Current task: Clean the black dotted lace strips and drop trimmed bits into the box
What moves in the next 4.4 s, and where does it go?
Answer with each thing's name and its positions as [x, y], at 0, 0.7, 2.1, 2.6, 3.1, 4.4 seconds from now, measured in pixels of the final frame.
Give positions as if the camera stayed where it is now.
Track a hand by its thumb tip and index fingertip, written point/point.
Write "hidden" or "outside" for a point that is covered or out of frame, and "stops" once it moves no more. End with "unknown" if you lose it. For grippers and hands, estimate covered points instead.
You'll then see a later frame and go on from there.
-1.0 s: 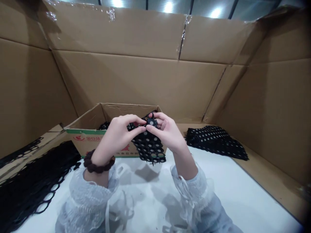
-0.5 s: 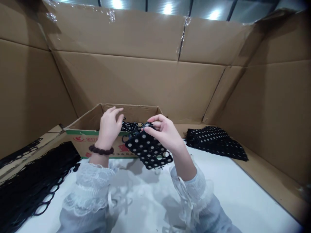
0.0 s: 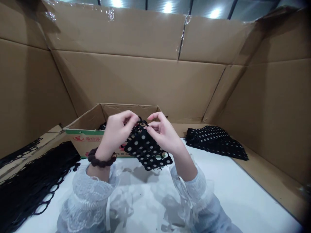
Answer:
black dotted lace strip: [147, 146] [147, 139] [149, 145] [150, 136] [146, 140] [145, 139]
left hand: [135, 116]/[138, 120] [144, 126]/[147, 121] [112, 109]/[114, 111] [125, 116]/[128, 115] [141, 119]/[142, 125] [145, 127]/[147, 119]
right hand: [149, 127]/[149, 121] [150, 123]/[154, 104] [155, 126]/[149, 126] [153, 124]/[157, 121] [152, 128]/[155, 126] [150, 125]/[150, 107]

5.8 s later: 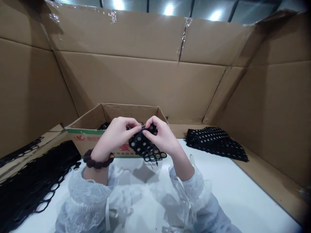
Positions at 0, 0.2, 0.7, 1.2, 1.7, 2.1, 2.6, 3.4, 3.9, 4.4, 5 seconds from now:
black dotted lace strip: [145, 144] [142, 139] [149, 142] [163, 145] [151, 143] [155, 151] [147, 146] [152, 146] [149, 145] [152, 146] [146, 147]
left hand: [142, 128]/[143, 131] [136, 119]/[137, 123] [140, 117]/[140, 121] [108, 109]/[108, 110] [148, 132]/[146, 139] [133, 122]/[134, 127] [140, 124]/[139, 129] [146, 138]/[143, 129] [139, 122]/[141, 127] [124, 120]/[122, 113] [148, 131]/[149, 132]
right hand: [146, 131]/[148, 128] [147, 131]/[148, 131] [152, 135]/[155, 133] [165, 128]/[168, 128] [154, 135]/[157, 132] [154, 141]/[156, 137] [152, 141]/[154, 137] [156, 132]/[162, 130] [153, 135]/[160, 132] [154, 134]/[152, 128] [150, 135]/[147, 123]

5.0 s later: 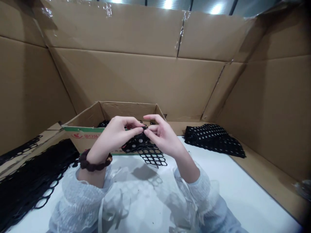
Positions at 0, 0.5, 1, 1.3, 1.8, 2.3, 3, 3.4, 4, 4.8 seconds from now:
black dotted lace strip: [143, 144] [143, 139] [141, 143] [148, 142] [145, 142] [148, 140] [145, 135] [142, 145] [144, 141] [148, 141]
left hand: [145, 128]/[146, 129] [135, 119]/[136, 117] [128, 111]/[131, 117] [122, 117]/[123, 113] [134, 119]/[136, 125] [140, 123]/[141, 119] [121, 116]/[120, 110] [149, 131]/[149, 126] [136, 118]/[138, 115] [137, 121]/[139, 120]
right hand: [147, 131]/[144, 119] [146, 131]/[146, 125] [151, 131]/[147, 133] [154, 127]/[148, 128] [148, 132]/[149, 128] [150, 126]/[156, 122] [149, 135]/[144, 119] [148, 132]/[144, 117] [147, 129]/[145, 123] [148, 129]/[147, 124]

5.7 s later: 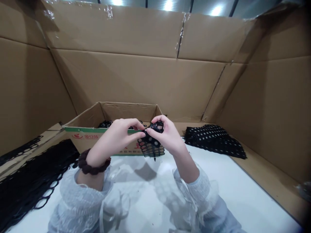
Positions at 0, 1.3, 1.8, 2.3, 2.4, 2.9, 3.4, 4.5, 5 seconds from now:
left hand: [145, 135]/[143, 131] [144, 130]/[147, 124] [145, 133]/[147, 127] [113, 104]/[117, 103] [111, 106]/[112, 104] [145, 132]/[144, 128] [135, 121]/[138, 123] [141, 127]/[141, 131] [142, 125]/[147, 119]
right hand: [148, 129]/[153, 123] [144, 132]/[149, 118] [148, 132]/[150, 119] [152, 130]/[151, 119] [153, 128]/[153, 117] [154, 125]/[154, 117] [150, 130]/[148, 119] [145, 130]/[151, 115] [150, 124]/[156, 111]

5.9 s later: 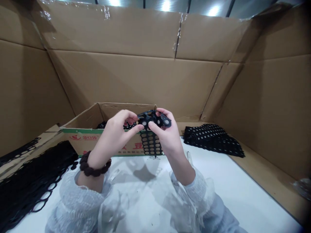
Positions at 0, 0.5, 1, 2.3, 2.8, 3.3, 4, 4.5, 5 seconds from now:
black dotted lace strip: [152, 130] [146, 136] [141, 142] [132, 144] [125, 143] [125, 145] [127, 139] [127, 137] [128, 136]
left hand: [143, 126]/[137, 123] [140, 125]/[139, 127] [141, 126]/[141, 129] [135, 119]/[134, 118] [137, 122]/[132, 117] [134, 124]/[133, 119] [121, 118]/[120, 114] [125, 115]/[121, 113] [133, 119]/[125, 112]
right hand: [151, 122]/[158, 111] [147, 124]/[153, 112] [142, 129]/[142, 125] [140, 122]/[135, 118] [137, 123]/[137, 122] [135, 124]/[134, 125] [165, 107]/[163, 108] [128, 133]/[131, 125] [136, 124]/[135, 117]

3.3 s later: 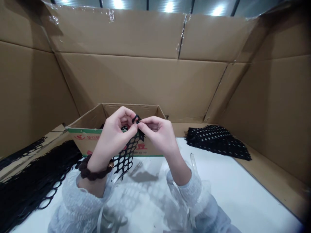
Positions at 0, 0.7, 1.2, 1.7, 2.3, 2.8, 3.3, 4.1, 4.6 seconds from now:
black dotted lace strip: [129, 146] [131, 140] [132, 138] [132, 137] [131, 142] [126, 134] [140, 140] [118, 137] [121, 138]
left hand: [138, 125]/[138, 120] [126, 118]/[124, 115] [129, 115]/[125, 114] [137, 120]/[129, 113] [139, 125]/[130, 116] [132, 116]/[124, 110] [138, 121]/[127, 112] [123, 116]/[114, 106] [106, 121]/[106, 105]
right hand: [139, 125]/[138, 126] [169, 108]/[166, 109] [132, 133]/[135, 126] [141, 125]/[139, 118] [147, 120]/[143, 118] [151, 117]/[149, 117] [143, 125]/[138, 117] [169, 109]/[166, 105] [131, 134]/[122, 141]

